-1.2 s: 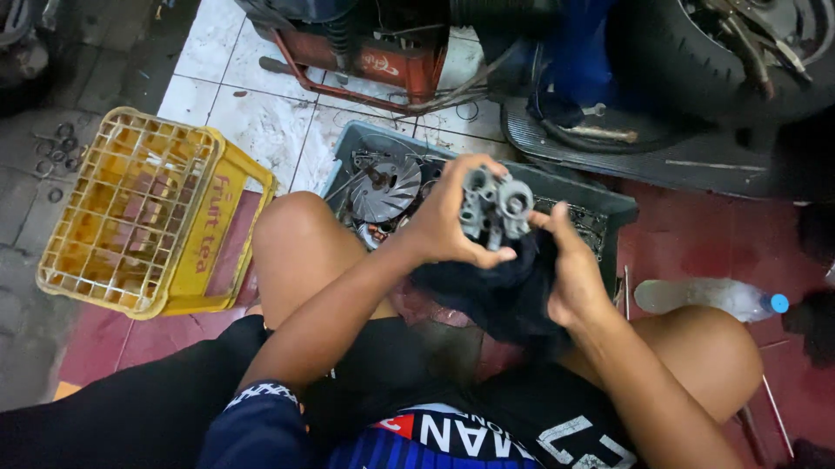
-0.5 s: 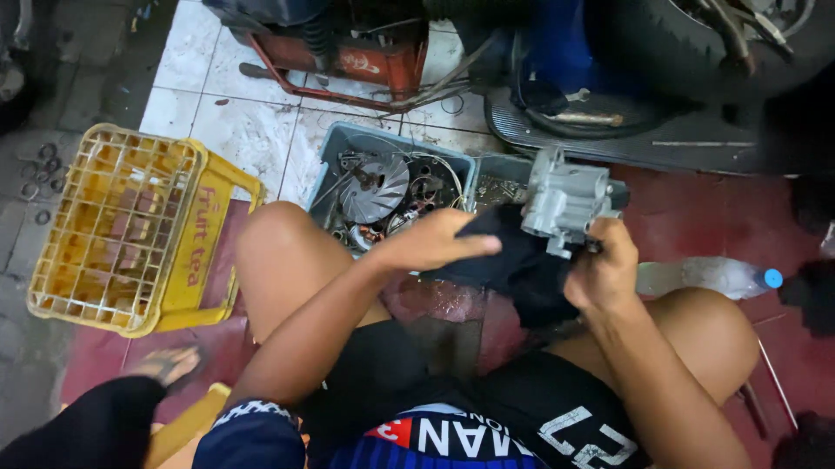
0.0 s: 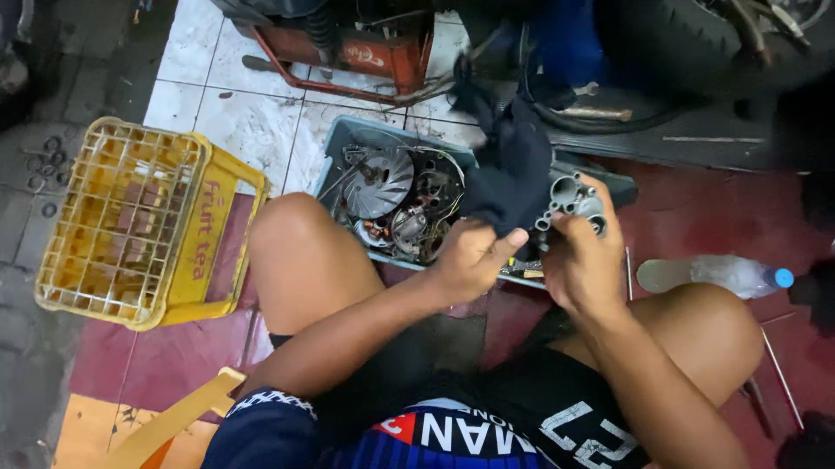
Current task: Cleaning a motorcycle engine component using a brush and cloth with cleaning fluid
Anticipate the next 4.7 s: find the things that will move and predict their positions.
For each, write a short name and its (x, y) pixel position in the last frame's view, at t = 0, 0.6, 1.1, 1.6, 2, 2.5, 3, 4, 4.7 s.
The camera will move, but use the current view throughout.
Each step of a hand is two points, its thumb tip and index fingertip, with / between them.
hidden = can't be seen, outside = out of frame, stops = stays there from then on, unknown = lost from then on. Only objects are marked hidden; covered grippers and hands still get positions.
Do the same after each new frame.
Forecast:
grey metal engine component: (570, 208) (568, 205) (538, 176) (477, 228) (476, 236) (559, 223) (530, 209) (541, 216) (583, 214)
dark cloth rag: (509, 163) (510, 195) (487, 211) (463, 233) (453, 226) (436, 169) (470, 232) (474, 200) (515, 231)
left hand: (518, 240)/(495, 267) (529, 231)/(499, 260) (485, 204)/(485, 230) (450, 160)/(481, 170) (439, 165)/(459, 185) (437, 160)/(415, 192) (467, 208)/(474, 240) (479, 210)/(451, 188) (513, 259)/(508, 267)
right hand: (552, 220)/(568, 180) (543, 221)/(564, 177) (533, 206)/(554, 155) (485, 251)/(480, 202) (488, 257)/(474, 209) (560, 228)/(521, 211) (523, 220)/(549, 184) (534, 239)/(538, 207) (571, 240)/(563, 207)

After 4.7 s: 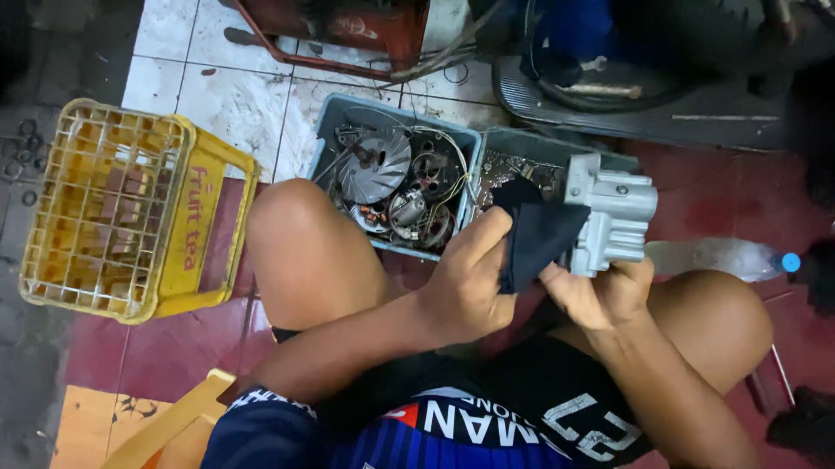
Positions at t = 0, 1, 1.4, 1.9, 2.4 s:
grey metal engine component: (608, 214) (612, 202) (516, 202) (471, 198) (440, 180)
dark cloth rag: (535, 232) (512, 235) (486, 262) (500, 252) (547, 214)
left hand: (533, 263)/(525, 270) (531, 273)/(519, 265) (483, 177)/(519, 177) (452, 151)/(496, 166) (410, 158)/(447, 142)
right hand: (594, 241)/(586, 205) (591, 218)/(611, 179) (519, 237)/(542, 179) (511, 243)/(536, 257) (608, 226)/(613, 257)

